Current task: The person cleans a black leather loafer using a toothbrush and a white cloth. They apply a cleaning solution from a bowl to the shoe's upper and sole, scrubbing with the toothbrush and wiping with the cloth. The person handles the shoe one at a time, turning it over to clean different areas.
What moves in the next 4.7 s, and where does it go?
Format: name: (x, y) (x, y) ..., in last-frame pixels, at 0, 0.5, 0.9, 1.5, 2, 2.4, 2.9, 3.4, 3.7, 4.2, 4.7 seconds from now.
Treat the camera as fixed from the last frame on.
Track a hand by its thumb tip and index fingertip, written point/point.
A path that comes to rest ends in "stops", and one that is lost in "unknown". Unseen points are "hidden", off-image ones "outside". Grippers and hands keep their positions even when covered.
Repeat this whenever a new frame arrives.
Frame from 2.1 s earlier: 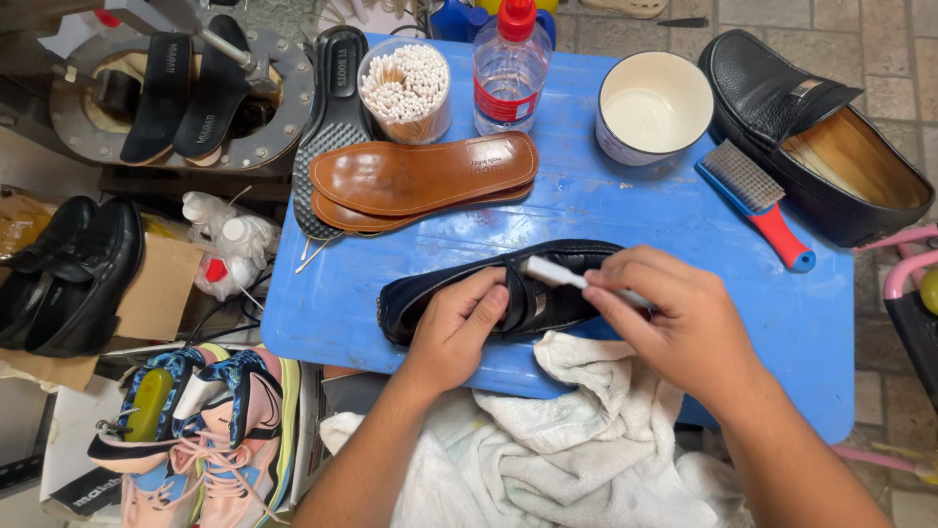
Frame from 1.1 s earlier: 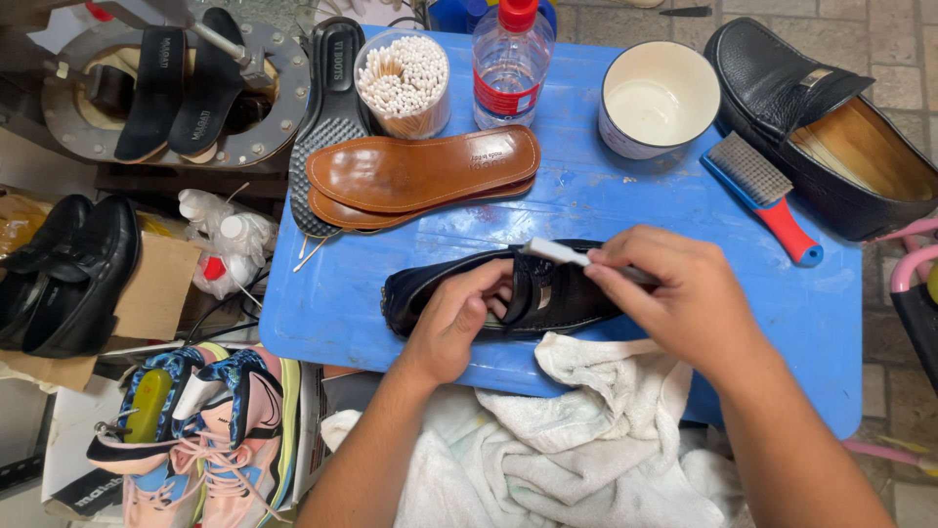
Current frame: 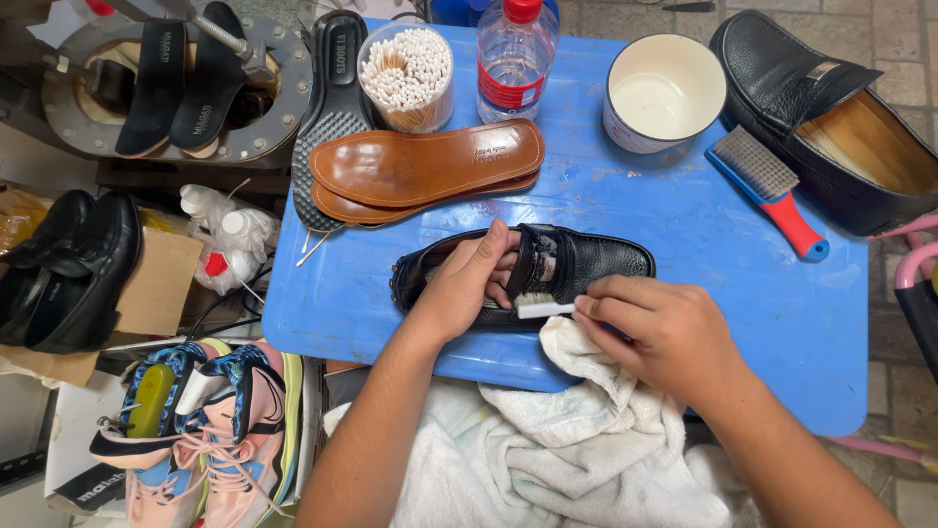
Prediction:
white toothbrush: (586, 308) (586, 303) (591, 313) (603, 305) (612, 289) (610, 252) (605, 251) (610, 258) (613, 318) (618, 286) (609, 314)
left hand: (494, 223)/(539, 250) (497, 225)/(541, 252) (495, 224)/(539, 249) (516, 239)/(528, 271) (515, 240)/(541, 255) (513, 242)/(540, 256) (508, 242)/(539, 253) (490, 235)/(536, 237) (486, 234)/(538, 240) (484, 234)/(539, 241) (485, 236)/(542, 247)
right hand: (587, 308)/(598, 304) (589, 317)/(601, 308) (594, 330)/(602, 316) (602, 304)/(617, 304) (609, 284)/(627, 290) (598, 253)/(612, 254) (596, 259)/(602, 254) (609, 270)/(607, 257) (612, 329)/(613, 320) (617, 320)/(613, 302) (620, 328)/(614, 306)

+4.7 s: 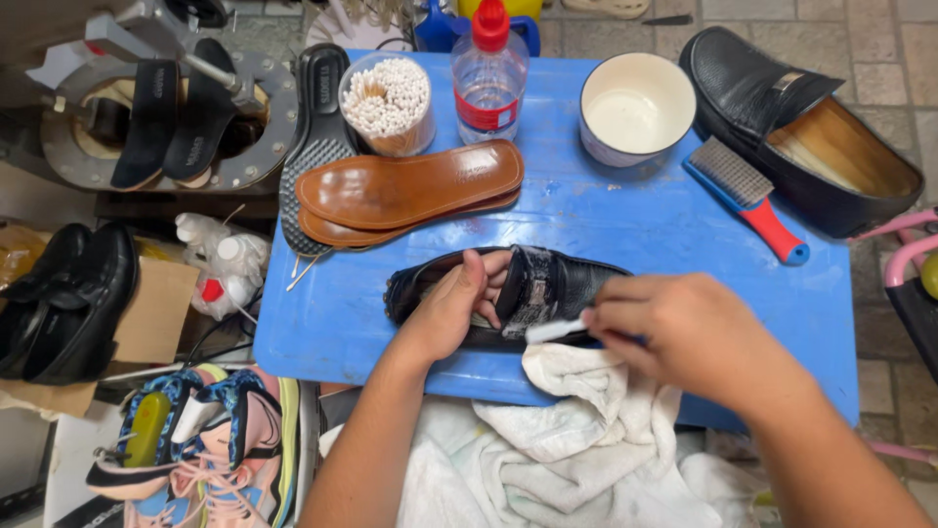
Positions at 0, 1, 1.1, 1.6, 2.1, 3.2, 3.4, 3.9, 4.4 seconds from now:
white toothbrush: (592, 324) (601, 270) (585, 295) (585, 245) (697, 261) (713, 278) stops
white cloth towel: (545, 452) (545, 452) (545, 452) (545, 452) (545, 452) (655, 429) (624, 402) (562, 427) (546, 427)
left hand: (470, 254)/(529, 262) (470, 250)/(531, 257) (471, 251)/(534, 258) (473, 250)/(531, 255) (475, 254)/(528, 250) (668, 464)/(654, 411) (664, 430)/(656, 390) (511, 268)/(498, 296) (469, 225)/(543, 259)
right hand: (604, 337)/(598, 316) (595, 292)/(601, 289) (592, 301)/(598, 298) (575, 254)/(585, 251) (688, 270)/(694, 255) (696, 367)/(675, 356) (687, 390)/(667, 361) (610, 338)/(598, 256) (562, 304)/(508, 233)

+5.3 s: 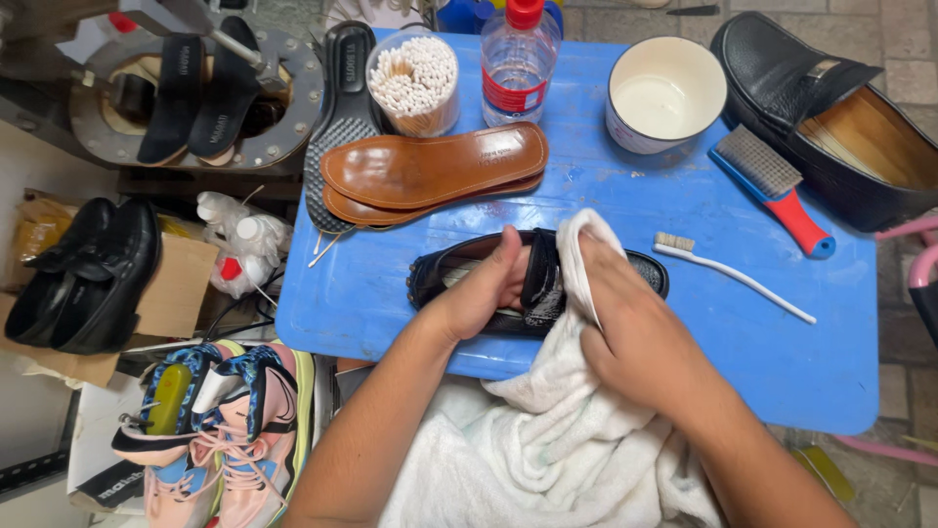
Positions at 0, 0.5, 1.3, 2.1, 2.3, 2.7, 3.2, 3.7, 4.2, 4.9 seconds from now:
white cloth towel: (554, 418) (534, 435) (543, 435) (553, 422) (559, 418) (558, 426) (548, 426) (557, 413) (564, 407) (559, 421)
left hand: (504, 229)/(570, 260) (486, 230)/(576, 255) (507, 237)/(579, 254) (520, 226)/(578, 243) (515, 220)/(580, 241) (521, 222)/(585, 255) (519, 220)/(557, 247) (526, 220)/(583, 247) (565, 257)/(578, 260) (554, 247)/(572, 244)
right hand: (598, 328)/(570, 249) (564, 363)/(545, 298) (593, 360)/(580, 289) (577, 318)/(559, 244) (575, 304)/(555, 247) (573, 321)/(549, 293) (550, 332)/(528, 296) (568, 309)/(554, 271) (636, 305)/(635, 259) (597, 322)/(591, 282)

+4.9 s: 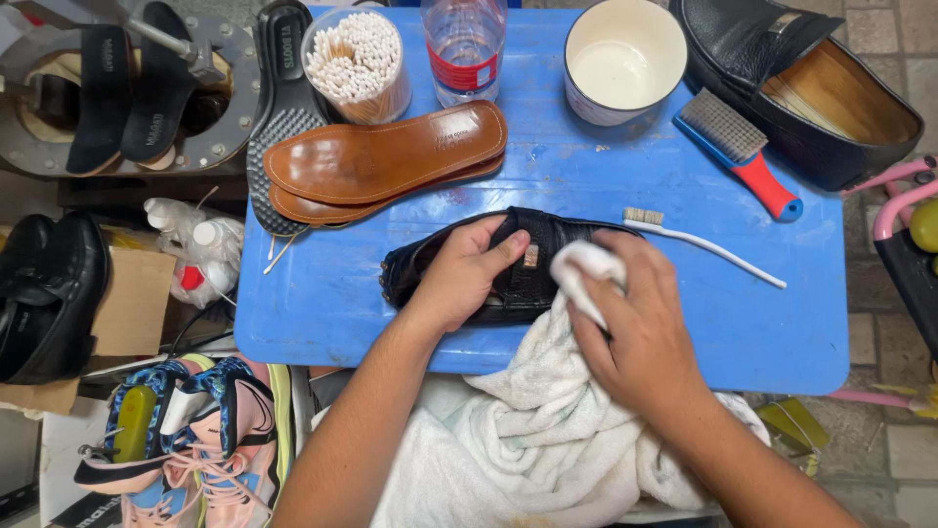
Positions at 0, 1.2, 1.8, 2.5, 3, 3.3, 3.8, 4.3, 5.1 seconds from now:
black leather loafer: (520, 268) (521, 268) (514, 263) (518, 266) (506, 260) (506, 261) (507, 261) (535, 247) (530, 246)
white cloth towel: (539, 418) (550, 412) (543, 421) (546, 413) (549, 413) (548, 413) (545, 404) (499, 441) (513, 435)
left hand: (526, 236)/(545, 231) (523, 262)/(526, 252) (524, 258)/(524, 250) (521, 270)/(522, 264) (477, 273)/(470, 197) (476, 270)/(466, 194) (488, 248)/(478, 225) (455, 243)/(463, 203) (454, 263)/(446, 186)
right hand: (573, 314)/(565, 273) (579, 315)/(548, 298) (558, 327)/(536, 298) (563, 329)/(562, 270) (531, 318)/(544, 250) (537, 329)/(548, 277) (571, 293)/(561, 254) (490, 312)/(493, 236) (505, 324)/(488, 271)

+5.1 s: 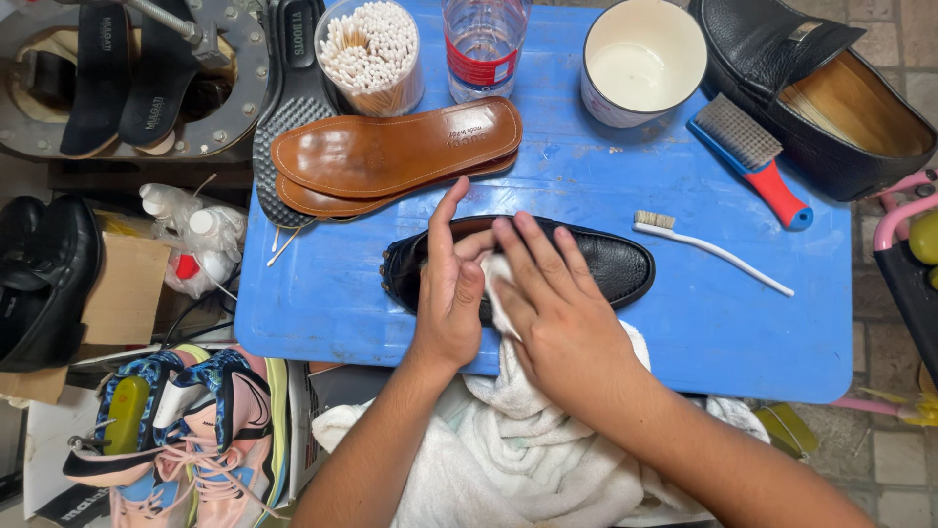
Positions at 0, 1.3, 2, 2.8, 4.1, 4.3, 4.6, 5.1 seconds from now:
black leather loafer: (542, 249) (530, 280) (513, 284) (505, 277) (504, 275) (504, 274) (505, 276) (512, 277)
white cloth towel: (520, 440) (611, 459) (611, 447) (595, 425) (589, 421) (587, 418) (595, 419) (594, 453)
left hand: (466, 266)/(455, 185) (498, 340)/(505, 268) (495, 349)/(484, 333) (506, 338)/(483, 323) (508, 340)/(482, 325) (510, 339)/(483, 325) (510, 340)/(483, 326) (506, 345)/(491, 323)
right hand: (512, 327)/(496, 273) (664, 380)/(686, 366) (651, 332)/(658, 309) (626, 313)/(637, 256) (609, 332)/(618, 276) (612, 316)/(632, 256) (615, 337)/(617, 281) (608, 392)/(578, 344)

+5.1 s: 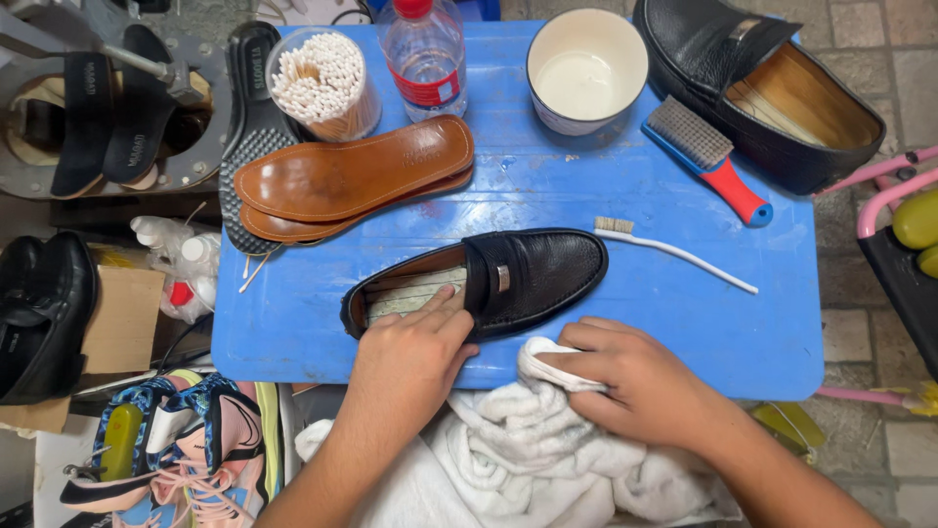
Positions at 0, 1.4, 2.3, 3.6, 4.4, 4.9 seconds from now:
black leather loafer: (476, 285) (460, 263) (483, 253) (533, 216) (543, 225) (559, 239)
white cloth towel: (525, 444) (450, 478) stops
left hand: (474, 351)/(458, 330) (328, 320)/(344, 275) (591, 367)/(567, 277) (501, 300)/(423, 217) (430, 272)/(374, 205) (400, 290)/(412, 222)
right hand: (573, 391)/(542, 346) (587, 256)/(592, 153) (606, 233)/(574, 215) (651, 217)/(613, 202) (695, 203)/(647, 154) (706, 182)/(632, 160)

